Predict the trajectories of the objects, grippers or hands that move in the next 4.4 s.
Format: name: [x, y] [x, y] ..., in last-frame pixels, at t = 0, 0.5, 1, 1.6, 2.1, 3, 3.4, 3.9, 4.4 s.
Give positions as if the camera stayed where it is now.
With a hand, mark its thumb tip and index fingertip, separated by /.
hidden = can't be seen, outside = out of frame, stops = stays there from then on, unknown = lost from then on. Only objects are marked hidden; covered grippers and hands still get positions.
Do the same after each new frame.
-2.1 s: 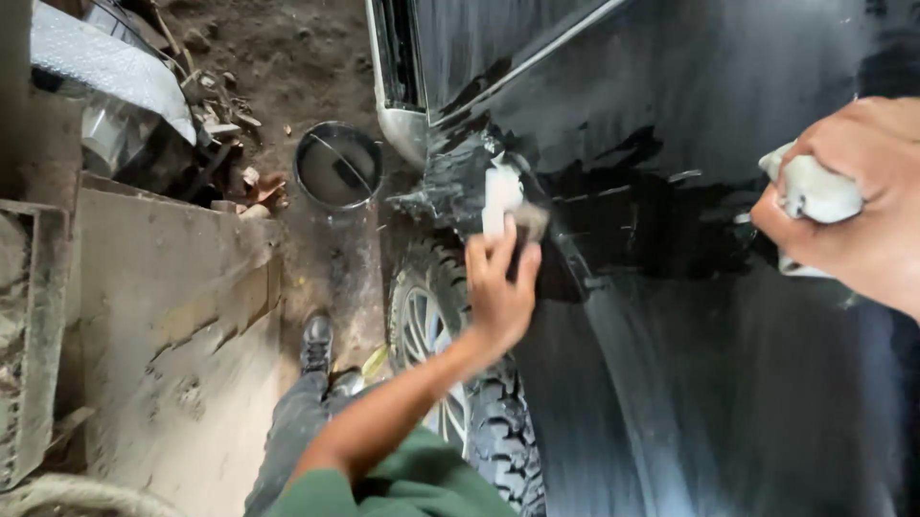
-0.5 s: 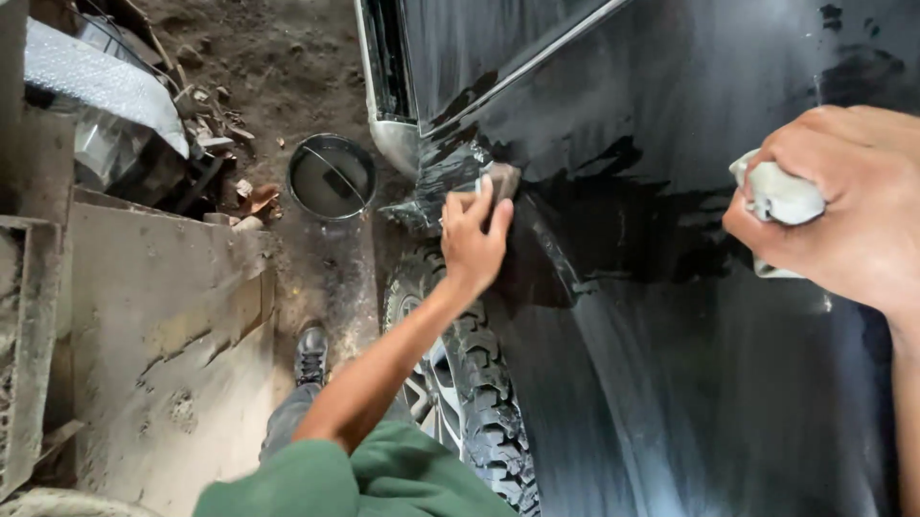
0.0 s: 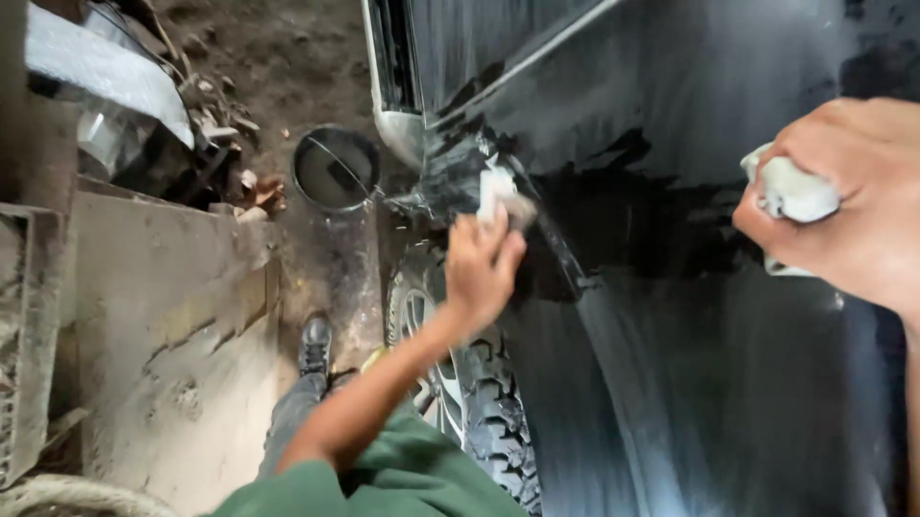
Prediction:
sanding block with sandpaper: [513, 223] [492, 203] [504, 234] [518, 235] [507, 225] [513, 227] [506, 255] [503, 253] [509, 179]
white rag: [792, 195] [780, 205] [802, 202] [803, 201] [796, 205] [800, 206] [803, 218] [809, 227] [832, 225]
left hand: [515, 228]/[499, 198] [507, 227]/[491, 199] [514, 236]/[493, 206] [523, 255]/[503, 227] [513, 239]/[494, 206] [524, 259]/[497, 215] [516, 263]/[498, 229] [514, 262]/[495, 230] [518, 207]/[491, 177]
right hand: [754, 190]/[773, 187] [751, 193]/[773, 189] [751, 201]/[777, 195] [757, 200]/[783, 195] [747, 206]/[771, 200] [755, 207]/[776, 205] [757, 214]/[783, 212] [766, 222]/[786, 221] [794, 224]/[818, 226]

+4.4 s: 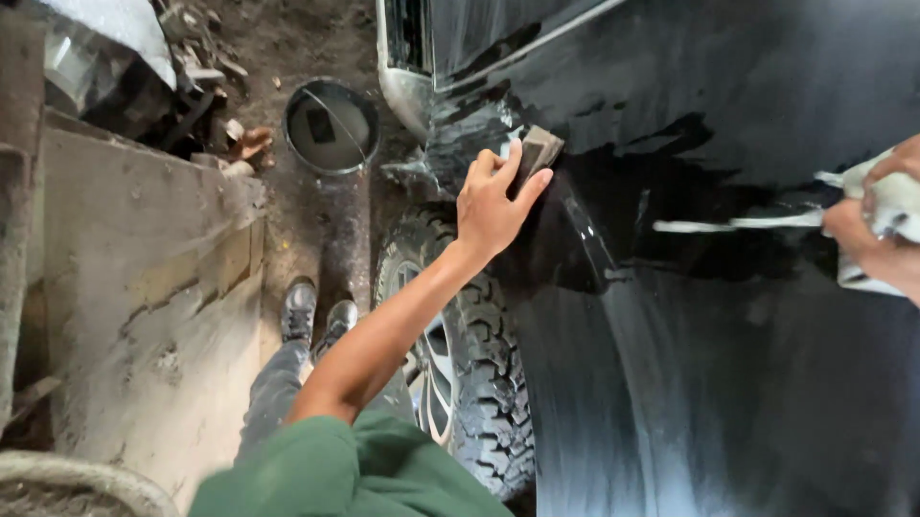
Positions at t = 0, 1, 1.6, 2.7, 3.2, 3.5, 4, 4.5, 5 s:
sanding block with sandpaper: [535, 155] [539, 189] [528, 245] [521, 220] [518, 226] [515, 248] [517, 180] [523, 143] [552, 207]
white rag: [885, 213] [874, 219] [883, 221] [897, 227] [886, 233] [901, 219] [879, 220] [891, 186] [890, 202]
left hand: [543, 186]/[516, 153] [549, 218]/[523, 185] [545, 241]/[519, 204] [535, 218]/[521, 189] [532, 231]/[516, 203] [530, 247]/[513, 214] [525, 210]/[510, 180] [533, 175]/[518, 144] [551, 204]/[537, 172]
right hand: [841, 211]/[870, 213] [824, 219]/[860, 218] [827, 216]/[868, 216] [842, 213]/[886, 214] [832, 224]/[876, 224] [848, 214]/[895, 219] [835, 218]/[857, 216] [827, 201]/[868, 194] [828, 200]/[859, 197]

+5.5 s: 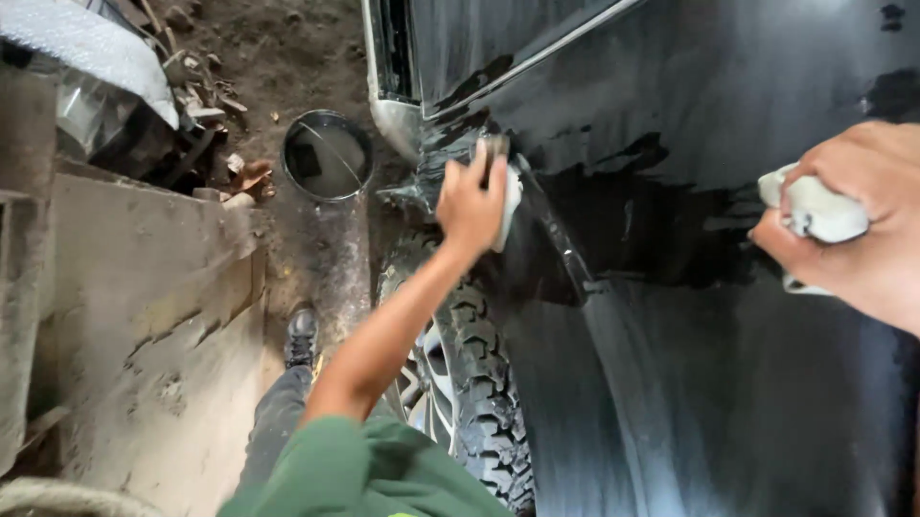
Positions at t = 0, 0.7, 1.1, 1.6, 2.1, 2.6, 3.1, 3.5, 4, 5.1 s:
sanding block with sandpaper: [493, 157] [496, 188] [498, 210] [547, 13] [747, 94] [651, 123] [680, 135] [691, 132] [689, 133] [702, 155]
white rag: [819, 213] [836, 204] [833, 213] [809, 157] [809, 185] [745, 192] [772, 200] [779, 195] [771, 179] [785, 197]
left hand: [505, 173]/[486, 151] [511, 199]/[491, 172] [511, 215]/[491, 187] [576, 34]/outside [604, 87]/[627, 58] [516, 232]/[473, 210] [494, 156]/[462, 153] [488, 149]/[467, 139] [506, 185]/[467, 174] [535, 296]/[495, 259]
right hand: [768, 217]/[796, 209] [788, 197]/[819, 196] [791, 199]/[821, 202] [728, 166]/[788, 132] [731, 146]/[797, 117] [674, 192]/[761, 167] [688, 200]/[751, 158] [693, 189]/[742, 157] [681, 184]/[727, 144] [699, 200]/[759, 195]

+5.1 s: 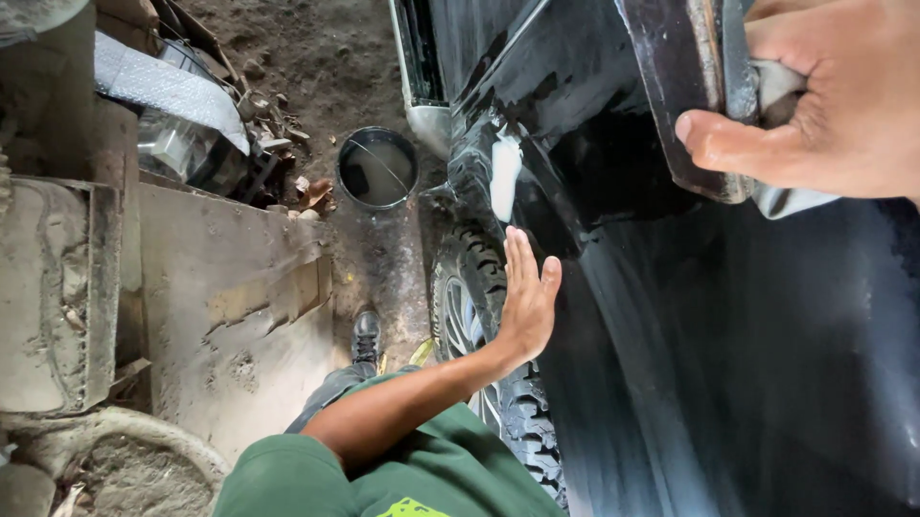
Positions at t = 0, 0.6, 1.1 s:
sanding block with sandpaper: [690, 83] [700, 80] [710, 77]
white rag: [779, 115] [789, 113] [806, 108]
left hand: [554, 263]/[517, 232] [552, 236]/[517, 213] [533, 186]/[515, 167]
right hand: [691, 129]/[753, 118] [699, 132]/[731, 105] [719, 130]/[768, 108]

